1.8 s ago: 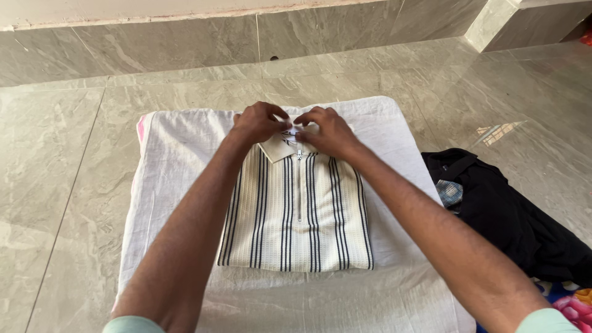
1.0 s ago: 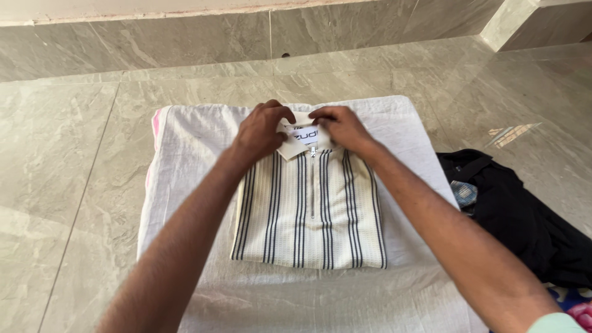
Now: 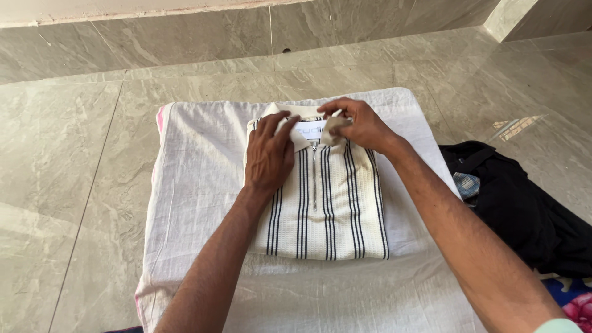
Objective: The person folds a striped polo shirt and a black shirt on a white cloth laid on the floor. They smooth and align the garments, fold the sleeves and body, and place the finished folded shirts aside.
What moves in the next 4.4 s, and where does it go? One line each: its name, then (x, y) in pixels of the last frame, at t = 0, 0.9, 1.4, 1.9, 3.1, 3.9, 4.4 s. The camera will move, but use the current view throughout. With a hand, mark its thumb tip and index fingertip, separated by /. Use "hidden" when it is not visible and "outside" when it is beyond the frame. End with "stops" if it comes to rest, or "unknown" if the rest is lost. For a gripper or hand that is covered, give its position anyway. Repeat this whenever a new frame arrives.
left hand: (288, 140)/(296, 118) (327, 170)/(316, 145) (352, 184)/(332, 154) (350, 184)/(331, 154) (284, 110)/(273, 106) (280, 123)/(278, 104) (283, 104)/(283, 93)
right hand: (329, 133)/(319, 110) (355, 147)/(365, 149) (351, 143)/(361, 132) (329, 104)/(334, 110) (323, 118)/(317, 108) (327, 95)/(321, 90) (332, 105)/(332, 90)

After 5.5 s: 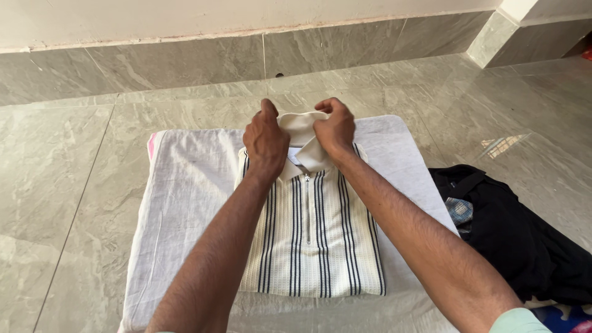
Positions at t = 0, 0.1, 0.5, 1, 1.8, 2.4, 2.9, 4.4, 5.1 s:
left hand: (274, 129)/(272, 113) (280, 125)/(273, 109) (272, 135)/(256, 140) (303, 162)/(292, 142) (311, 168)/(299, 153) (307, 160)/(293, 148) (294, 165)/(285, 144) (283, 182)/(264, 162) (268, 189)/(265, 168)
right hand: (320, 125)/(319, 110) (312, 128)/(313, 112) (308, 161)/(310, 146) (313, 154)/(308, 148) (296, 114)/(297, 102) (308, 124)/(307, 120) (306, 117)/(310, 106) (337, 161)/(341, 152) (344, 188)/(354, 176)

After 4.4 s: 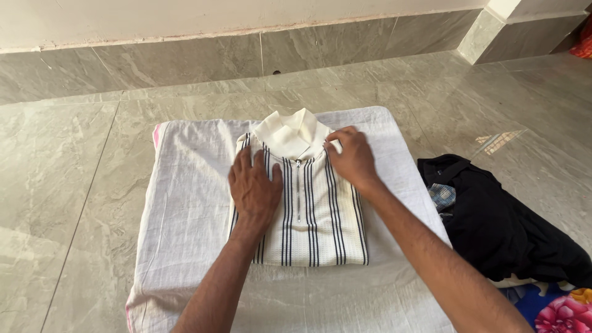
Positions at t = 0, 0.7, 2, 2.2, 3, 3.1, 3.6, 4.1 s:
cream striped polo shirt: (299, 196) (298, 191) (294, 191) (296, 190) (264, 139) (289, 127) (301, 204) (301, 188)
left hand: (277, 167)/(259, 149) (263, 172)/(260, 153) (316, 192)/(305, 166) (304, 171)/(296, 158) (246, 114)/(258, 85) (229, 106)/(248, 99) (248, 207)/(257, 199) (248, 187)/(241, 157)
right hand: (327, 149)/(331, 141) (332, 171)/(343, 162) (329, 170)/(328, 155) (316, 159)/(314, 141) (315, 149)/(311, 137) (331, 153)/(314, 143) (359, 137)/(320, 143) (347, 168)/(336, 151)

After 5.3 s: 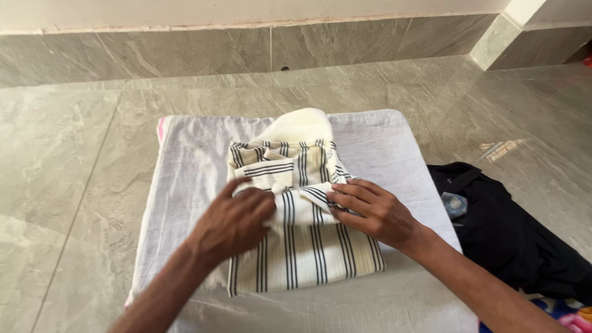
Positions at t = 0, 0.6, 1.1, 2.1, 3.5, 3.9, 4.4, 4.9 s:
cream striped polo shirt: (301, 213) (301, 212) (301, 209) (293, 184) (298, 190) (298, 192) (298, 190) (300, 218)
left hand: (273, 222)/(273, 206) (248, 168)/(231, 155) (241, 159)/(230, 151) (291, 211)/(279, 189) (304, 227)/(299, 195) (323, 223)/(309, 191) (322, 224)/(308, 191) (325, 217)/(312, 197)
right hand: (341, 214)/(337, 214) (337, 170)/(339, 151) (336, 153)/(333, 150) (327, 216)/(321, 192) (339, 154)/(349, 150) (324, 159)/(330, 150) (320, 145)/(316, 141) (348, 221)/(339, 225)

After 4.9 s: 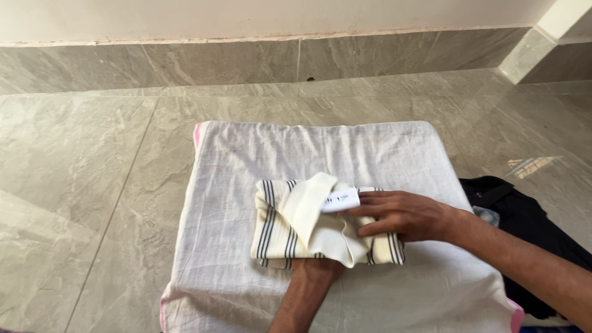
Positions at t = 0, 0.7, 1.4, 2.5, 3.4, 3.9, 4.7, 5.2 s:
left hand: (350, 223)/(337, 203) (307, 260)/(298, 230) (328, 222)/(314, 193) (314, 228)/(316, 200) (326, 239)/(325, 220) (329, 250)/(307, 209) (326, 252)/(306, 214) (328, 226)/(310, 205)
right hand: (373, 227)/(364, 231) (407, 242)/(367, 223) (345, 229)/(336, 201) (335, 214)/(351, 193) (339, 221)/(337, 214) (345, 239)/(349, 209) (349, 219)/(348, 195) (344, 236)/(365, 214)

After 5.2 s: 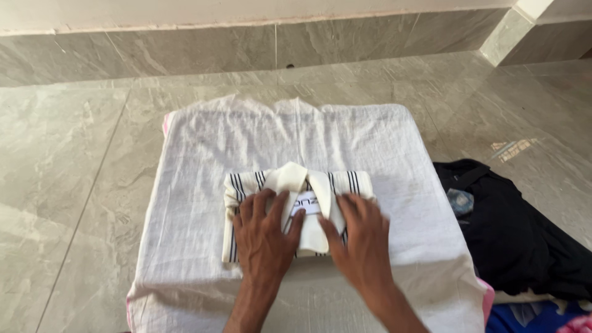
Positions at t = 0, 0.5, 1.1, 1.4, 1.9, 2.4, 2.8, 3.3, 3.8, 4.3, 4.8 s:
cream striped polo shirt: (299, 213) (298, 210) (300, 210) (300, 208) (298, 212) (302, 211) (298, 210) (238, 241) (246, 157) (317, 186) (294, 160)
left hand: (302, 210)/(283, 190) (302, 210)/(282, 186) (272, 214)/(277, 191) (268, 210)/(278, 191) (281, 226)/(268, 193) (302, 203)/(284, 172) (291, 200)/(270, 173) (202, 232)/(220, 219) (245, 266)/(284, 203) (313, 309)/(250, 270) (172, 214)/(217, 164)
right hand: (318, 220)/(340, 197) (301, 162)/(294, 158) (290, 223)/(290, 187) (321, 204)/(308, 179) (317, 227)/(318, 198) (343, 185)/(361, 191) (330, 185)/(349, 160) (200, 295)/(191, 275) (341, 175)/(310, 167) (346, 186)/(318, 171) (354, 163)/(320, 145)

